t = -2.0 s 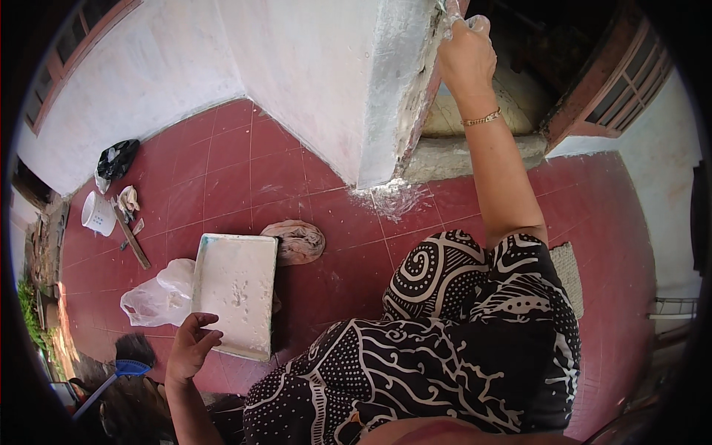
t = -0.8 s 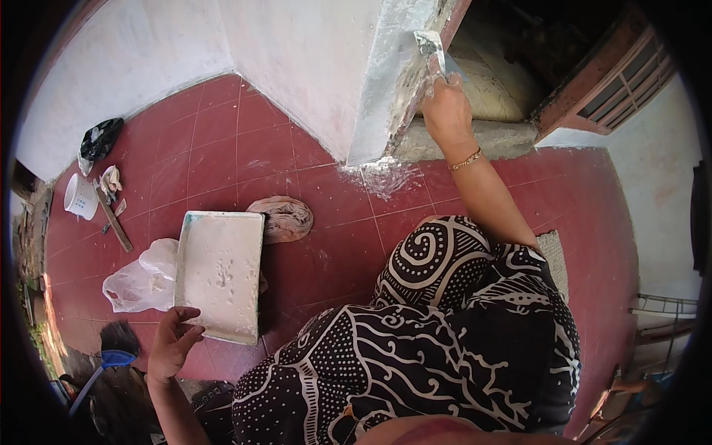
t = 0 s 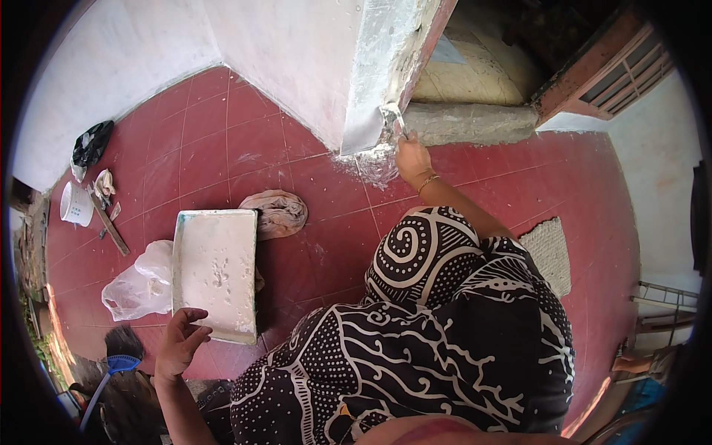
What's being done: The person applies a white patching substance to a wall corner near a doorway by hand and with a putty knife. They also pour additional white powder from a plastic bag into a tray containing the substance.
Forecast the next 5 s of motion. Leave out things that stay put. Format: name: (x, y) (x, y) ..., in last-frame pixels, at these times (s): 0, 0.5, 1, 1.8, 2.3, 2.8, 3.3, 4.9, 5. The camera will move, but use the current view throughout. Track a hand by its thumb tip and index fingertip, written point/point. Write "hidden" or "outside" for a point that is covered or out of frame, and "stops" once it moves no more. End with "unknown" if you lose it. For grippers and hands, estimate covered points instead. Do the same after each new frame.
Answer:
putty knife with dark handle: (398, 122) (397, 113) (390, 145) (408, 75) (387, 101) (400, 82) (400, 122) (419, 140) (420, 138)
left hand: (204, 326)/(202, 311) (206, 321)/(204, 307) (204, 316)/(203, 302) (206, 305)/(206, 295) (203, 306)/(204, 300) (202, 304)/(203, 299) (199, 312)/(198, 305) (201, 307)/(200, 301) (201, 306)/(201, 300)
right hand: (402, 147)/(403, 140) (395, 141)/(398, 131) (396, 162)/(400, 156) (400, 100)/(409, 70) (389, 123)/(391, 110) (398, 102)/(399, 83) (402, 136)/(404, 125) (414, 130)/(410, 135) (415, 128)/(411, 132)

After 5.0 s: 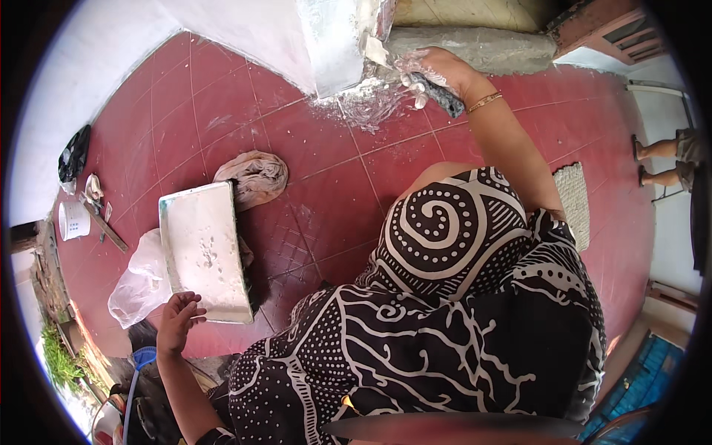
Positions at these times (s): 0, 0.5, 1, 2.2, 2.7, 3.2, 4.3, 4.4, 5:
putty knife with dark handle: (409, 73) (317, 115) (344, 162) (414, 107) (420, 110) (410, 109) (414, 112) (414, 110) (407, 112)
dark gray strapped sandal: hidden (408, 242) (408, 242) (408, 242) (408, 242) (391, 275) (352, 327) (359, 324) (362, 312)
left hand: (192, 300)/(192, 292) (164, 223)/(166, 218) (218, 231)/(208, 220) (338, 254)/(289, 233) (286, 224)/(240, 215) (327, 258)/(311, 261) (246, 312)/(243, 298) (261, 302)/(261, 288) (324, 319)/(314, 313)
right hand: (401, 61)/(397, 67) (328, 115)/(309, 116) (365, 148)/(356, 150) (429, 112)/(422, 111) (431, 112)/(425, 111) (422, 113)/(416, 113) (429, 115)/(423, 114) (432, 115)/(425, 114) (423, 116)/(416, 116)

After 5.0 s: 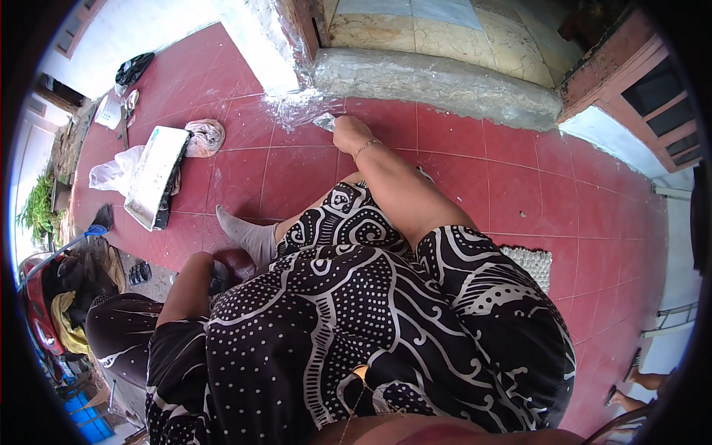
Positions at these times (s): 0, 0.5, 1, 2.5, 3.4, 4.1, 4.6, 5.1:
putty knife with dark handle: (329, 122) (336, 128) (334, 126) (297, 113) (329, 120) (323, 113) (322, 112) (283, 60)
left hand: (206, 273)/(204, 265) (144, 125)/(143, 112) (228, 152)/(234, 145) (247, 145)/(253, 148) (246, 144)/(252, 147) (251, 147)/(257, 150) (251, 146)/(257, 149) (256, 144)/(262, 148)
right hand: (343, 130)/(342, 130) (346, 129)/(348, 131) (341, 132)/(343, 132) (296, 129)/(302, 131) (328, 120)/(335, 126) (317, 119)/(323, 121) (321, 119)/(325, 107) (286, 81)/(289, 52)

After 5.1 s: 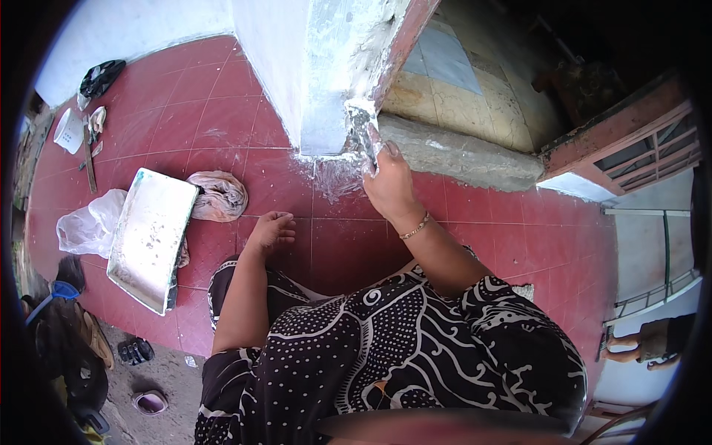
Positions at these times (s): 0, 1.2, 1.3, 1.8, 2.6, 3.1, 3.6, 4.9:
putty knife with dark handle: (366, 136) (391, 61) (390, 50) (381, 57) (393, 137) (367, 163) (383, 175) (203, 183)
rectangular tray of white plaster: (151, 239) (151, 239) (151, 239) (151, 239) (152, 240) (156, 238) (165, 242) (176, 237)
left hand: (290, 211)/(291, 213) (290, 207)/(290, 210) (289, 209)/(289, 211) (280, 201)/(282, 204) (164, 256)/(171, 249) (172, 260)/(170, 249) (178, 271)/(172, 260) (163, 310)/(158, 321)
right hand: (369, 163)/(374, 129) (409, 52)/(410, 54) (406, 44)/(405, 45) (399, 52)/(397, 51) (410, 139)/(409, 130) (387, 162)/(386, 155) (396, 176)/(396, 169) (215, 183)/(217, 181)

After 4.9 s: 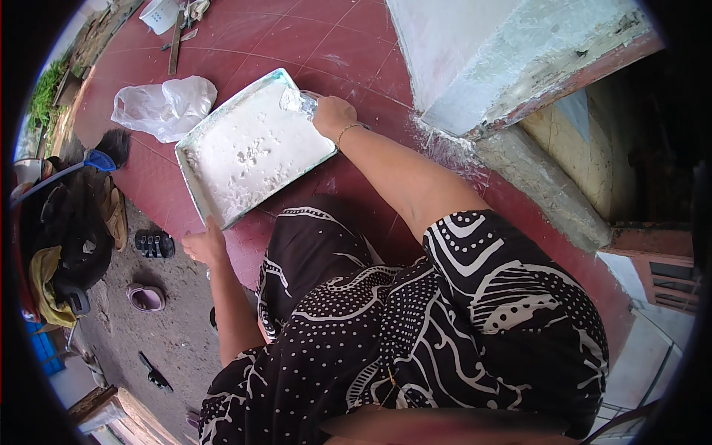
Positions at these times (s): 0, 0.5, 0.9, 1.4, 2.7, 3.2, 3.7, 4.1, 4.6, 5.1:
putty knife with dark handle: (307, 106) (302, 111) (328, 106) (441, 150) (477, 205) (479, 178) (437, 156) (463, 173) (474, 183) (461, 193)
rectangular tray of white plaster: (254, 148) (253, 150) (267, 143) (359, 154) (437, 181) stops
left hand: (207, 216)/(196, 226) (194, 190)/(196, 192) (191, 180)/(193, 183) (239, 152)/(239, 151) (361, 143)/(359, 142) (357, 131)/(358, 143) (359, 127)/(362, 139) stops
right hand: (321, 111)/(322, 109) (316, 111)/(316, 109) (343, 114)/(345, 108) (444, 165)/(454, 158) (487, 215)/(488, 212) (496, 176)/(494, 176) (445, 161)/(446, 153) (464, 177)/(464, 164) (477, 176)/(473, 171) (465, 188)/(463, 183)

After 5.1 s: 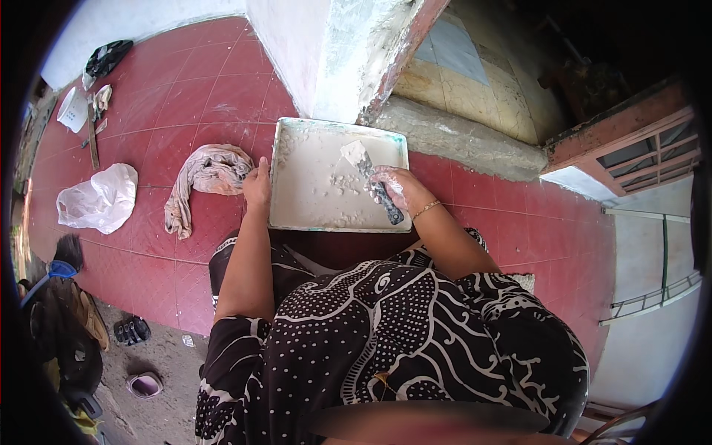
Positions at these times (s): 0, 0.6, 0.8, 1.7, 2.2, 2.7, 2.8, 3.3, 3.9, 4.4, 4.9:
putty knife with dark handle: (372, 179) (368, 112) (362, 95) (381, 53) (383, 93) (369, 121) (378, 100) (367, 115) (375, 111) (377, 101) (371, 100)
right hand: (372, 173)/(370, 169) (375, 79)/(373, 68) (365, 78)/(367, 69) (367, 79)/(379, 53) (377, 118)/(386, 87) (367, 142)/(372, 117) (369, 129)/(377, 99) (362, 131)/(367, 115) (368, 128)/(378, 102) (372, 123)/(379, 96) (368, 117)/(373, 97)

